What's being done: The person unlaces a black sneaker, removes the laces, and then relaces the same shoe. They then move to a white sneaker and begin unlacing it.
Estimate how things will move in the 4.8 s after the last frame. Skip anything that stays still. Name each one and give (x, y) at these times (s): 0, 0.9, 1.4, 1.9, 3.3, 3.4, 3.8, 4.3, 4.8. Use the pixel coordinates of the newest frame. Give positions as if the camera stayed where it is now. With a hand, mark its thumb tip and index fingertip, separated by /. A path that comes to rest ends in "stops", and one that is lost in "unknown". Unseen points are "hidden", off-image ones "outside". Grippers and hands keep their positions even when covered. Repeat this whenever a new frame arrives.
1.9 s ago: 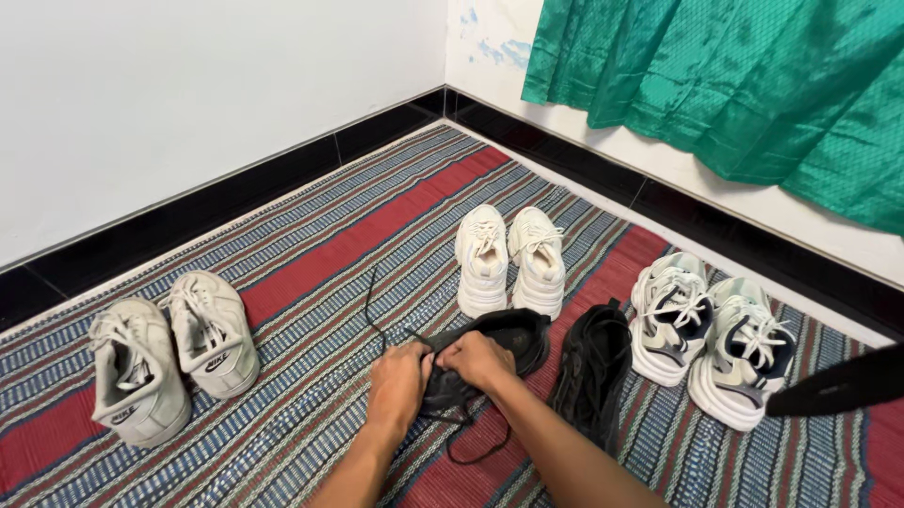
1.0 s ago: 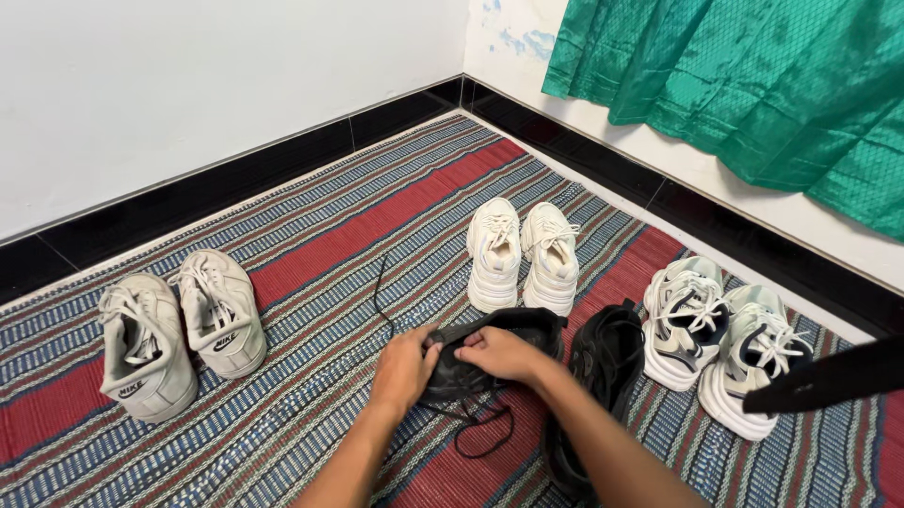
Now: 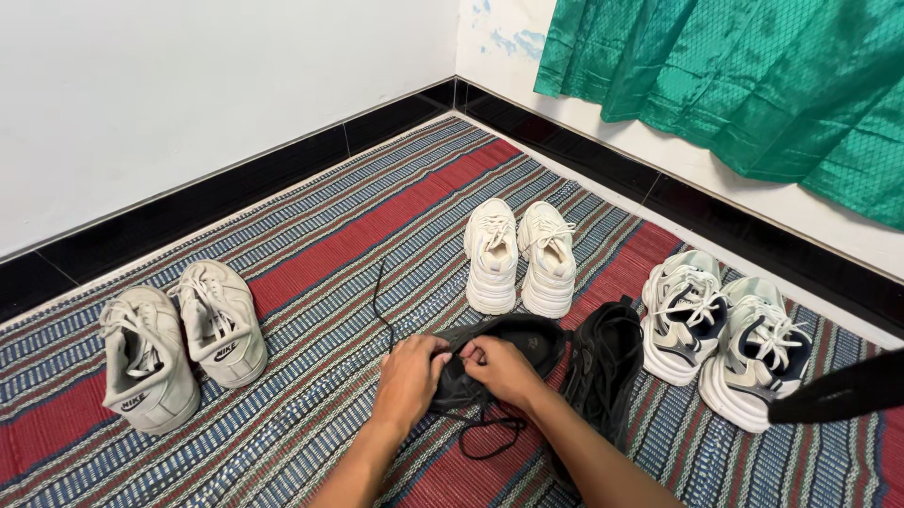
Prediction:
black sneaker: (487, 361) (489, 360) (480, 367) (481, 349) (473, 350) (480, 350) (473, 344) (477, 346) (481, 343)
black shoelace: (463, 409) (465, 411) (473, 370) (467, 403) (447, 392) (446, 391) (452, 374) (452, 373) (457, 369)
left hand: (444, 352)/(439, 346) (445, 347)/(443, 343) (451, 346)/(452, 338) (455, 376)/(444, 385) (449, 406)/(438, 417) (451, 399)/(426, 404) (444, 376)/(443, 391) (452, 376)/(446, 389) (458, 377)/(451, 393)
right hand: (466, 366)/(466, 358) (471, 363)/(472, 361) (490, 279)/(488, 272) (460, 375)/(469, 347) (465, 373)/(472, 354) (465, 371)/(474, 355) (460, 365)/(470, 353) stops

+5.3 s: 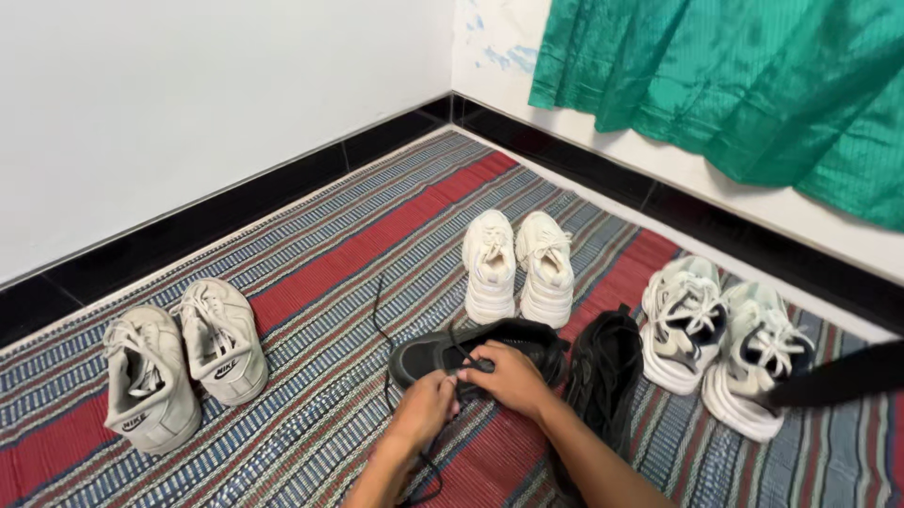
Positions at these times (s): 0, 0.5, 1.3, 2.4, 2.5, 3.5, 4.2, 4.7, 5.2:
black shoelace: (455, 378) (449, 374) (440, 385) (449, 373) (452, 373) (442, 416) (455, 308) (438, 352) (455, 253)
left hand: (451, 376)/(449, 393) (447, 374)/(444, 390) (438, 383)/(427, 402) (451, 364)/(448, 398) (453, 362)/(453, 391) (438, 326)/(443, 336) (427, 332)/(440, 349) (474, 279)/(471, 290) (393, 229)/(404, 265)
right hand: (459, 374)/(469, 363) (459, 371)/(469, 359) (458, 372)/(463, 362) (460, 370)/(462, 363) (461, 371)/(464, 363) (457, 376)/(460, 364) (538, 245)/(523, 241) (475, 259)/(468, 253) (602, 249)/(601, 252)

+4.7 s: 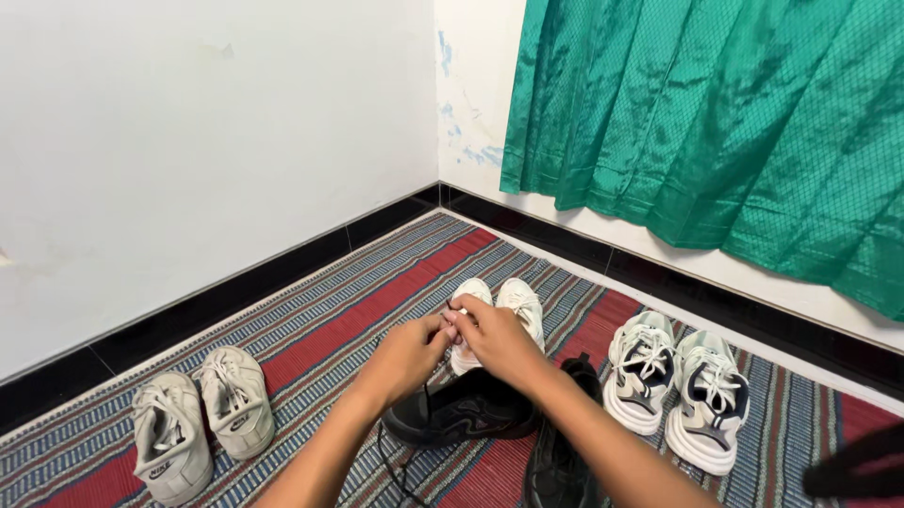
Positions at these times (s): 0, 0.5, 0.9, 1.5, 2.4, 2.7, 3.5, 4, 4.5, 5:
black shoelace: (427, 388) (441, 314) (452, 348) (464, 282) (448, 340) (449, 288) (464, 299) (450, 303) (423, 329) (452, 305)
left hand: (452, 331)/(452, 341) (395, 294)/(403, 320) (454, 302)/(450, 328) (406, 290)/(418, 306) (446, 293)/(437, 316) (402, 282)/(412, 306) (443, 295)/(441, 320) (394, 283)/(410, 282) (425, 271)/(428, 285) (445, 258)/(447, 264)
right hand: (454, 317)/(450, 313) (560, 312)/(561, 315) (457, 291)/(454, 301) (508, 262)/(510, 270) (451, 280)/(446, 290) (486, 272)/(484, 281) (481, 283)/(480, 289) (497, 291)/(496, 298) (484, 269)/(472, 276) (468, 249)/(454, 255)

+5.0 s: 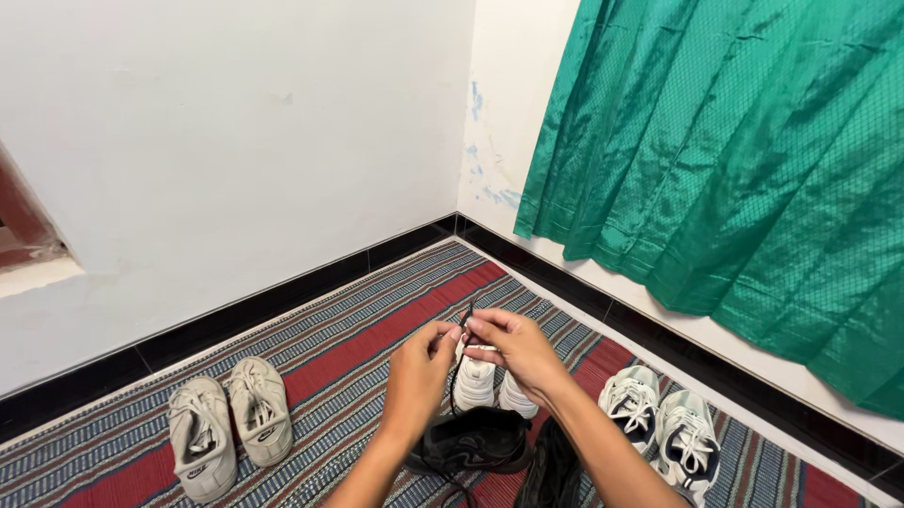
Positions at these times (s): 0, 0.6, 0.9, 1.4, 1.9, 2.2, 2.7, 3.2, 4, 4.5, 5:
black shoelace: (456, 370) (479, 327) (499, 329) (489, 372) (463, 396) (478, 396) (474, 395) (479, 416) (471, 419) hidden hidden
left hand: (454, 331)/(456, 332) (455, 346)/(471, 362) (394, 387)/(399, 408) (413, 382)/(423, 403) (452, 356)/(467, 369) (471, 378)/(475, 395) (431, 378)/(437, 409) (439, 416)/(433, 433) (428, 429)/(426, 416) (463, 460)/(464, 467) (474, 458)/(470, 464)
right hand: (475, 320)/(463, 320) (516, 286)/(505, 289) (625, 266)/(617, 267) (557, 290)/(545, 290) (466, 386)/(458, 376) (477, 419)/(466, 357) (519, 402)/(520, 419) (518, 408)/(517, 420) (518, 436)/(506, 408) (503, 412)/(504, 401) (508, 412)/(496, 406)

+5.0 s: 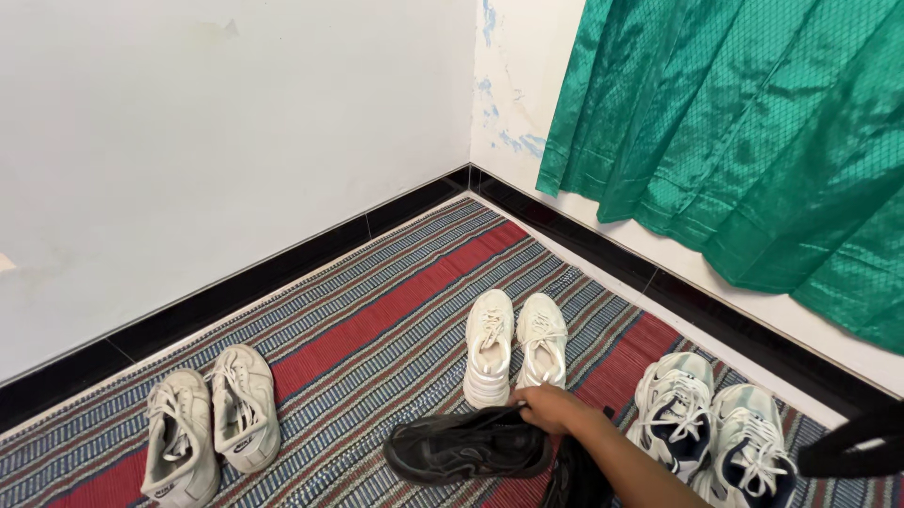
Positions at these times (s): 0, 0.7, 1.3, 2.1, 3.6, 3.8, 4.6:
black sneaker: (469, 444) (434, 427) (434, 410) (426, 429) (296, 403) stops
black sneaker: (576, 477) outside (386, 463) (371, 455) (276, 390) (234, 444) (234, 444)
left hand: (484, 461)/(480, 463) (408, 479)/(401, 449) (352, 408)/(325, 385) (418, 477)/(402, 473) (294, 382)/(303, 402) (289, 395)/(289, 398) (340, 401)/(342, 389)
right hand: (525, 414)/(511, 404) (508, 406)/(497, 401) (501, 419)/(493, 414) (489, 429)/(486, 437) (414, 355)/(417, 362) (413, 361)/(412, 368) (470, 371)/(470, 369)

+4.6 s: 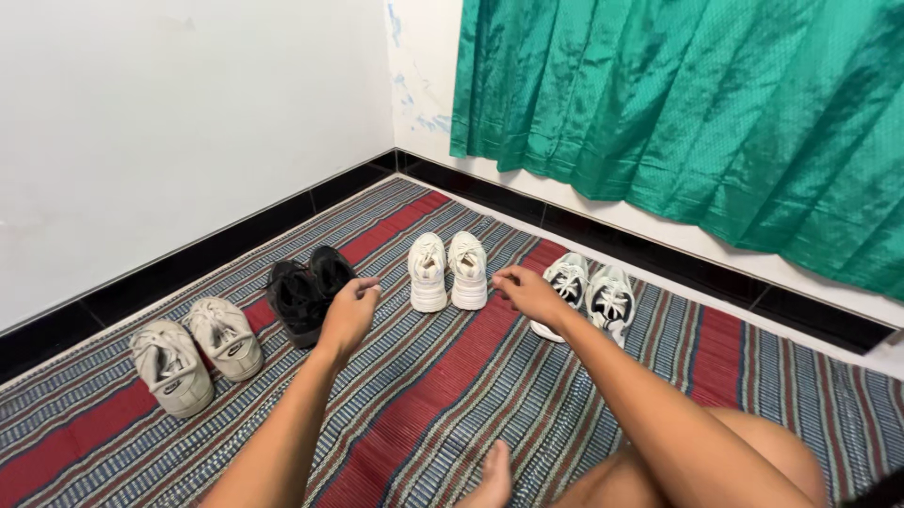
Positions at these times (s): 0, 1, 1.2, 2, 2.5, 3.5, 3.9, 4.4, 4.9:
cream white chunky sneaker: (428, 271) (469, 254) (485, 256) (502, 379) (508, 403) (508, 401) (508, 401) (511, 403) (505, 395)
cream white chunky sneaker: (468, 270) (525, 257) (548, 263) (567, 384) (564, 409) (573, 412) stops
left hand: (377, 285)/(378, 279) (453, 289)/(447, 269) (476, 295)/(469, 257) (494, 415)/(490, 391) (501, 427)/(497, 421) (493, 436)/(502, 419) (491, 438)/(500, 418) (493, 439)/(503, 420) (504, 444)/(499, 417)
right hand: (496, 277)/(494, 279) (533, 291)/(543, 266) (535, 304)/(549, 268) (556, 417)/(559, 391) (547, 430)/(552, 414) (551, 430)/(556, 422) (553, 431)/(556, 421) (548, 438)/(559, 415) (543, 444)/(559, 415)

